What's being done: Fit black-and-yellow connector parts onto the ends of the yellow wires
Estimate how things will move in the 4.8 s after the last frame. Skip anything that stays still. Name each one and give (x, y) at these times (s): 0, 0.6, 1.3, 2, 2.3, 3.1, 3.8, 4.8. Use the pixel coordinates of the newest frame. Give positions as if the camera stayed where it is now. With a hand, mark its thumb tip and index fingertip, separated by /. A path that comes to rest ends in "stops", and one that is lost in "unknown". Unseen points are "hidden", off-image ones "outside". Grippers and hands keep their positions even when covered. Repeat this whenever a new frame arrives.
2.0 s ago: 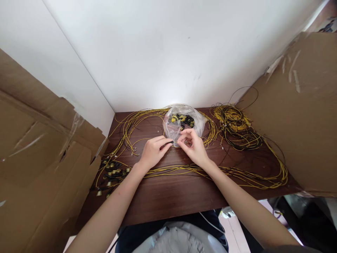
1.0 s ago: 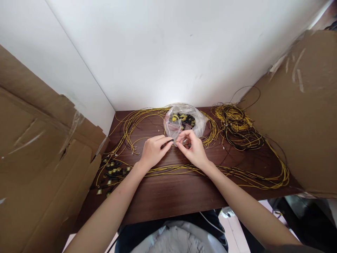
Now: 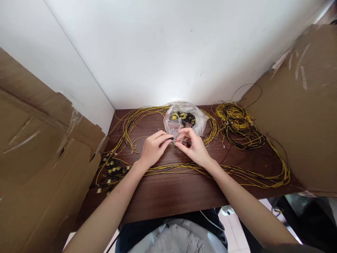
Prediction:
right hand: (176, 143)/(179, 134) (178, 142)/(181, 132) (178, 142)/(180, 134) (178, 142)/(181, 135) (178, 142)/(180, 136) (178, 143)/(179, 138) (178, 142)/(178, 138) (179, 143)/(178, 141)

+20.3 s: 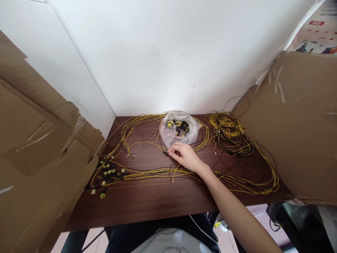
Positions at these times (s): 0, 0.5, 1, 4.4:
white paper tissue: hidden hidden (176, 185) (169, 180)
right hand: (170, 153)/(169, 155) (172, 149)/(170, 149) (200, 171)/(197, 164) (198, 166)/(191, 155)

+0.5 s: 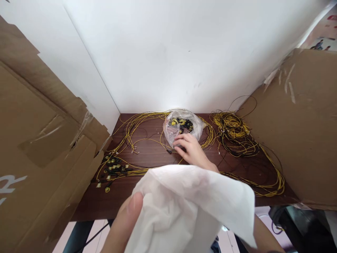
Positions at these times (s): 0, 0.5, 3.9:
white paper tissue: hidden (181, 182) (174, 177)
right hand: (176, 147)/(173, 147) (206, 169)/(202, 162) (204, 164)/(197, 153)

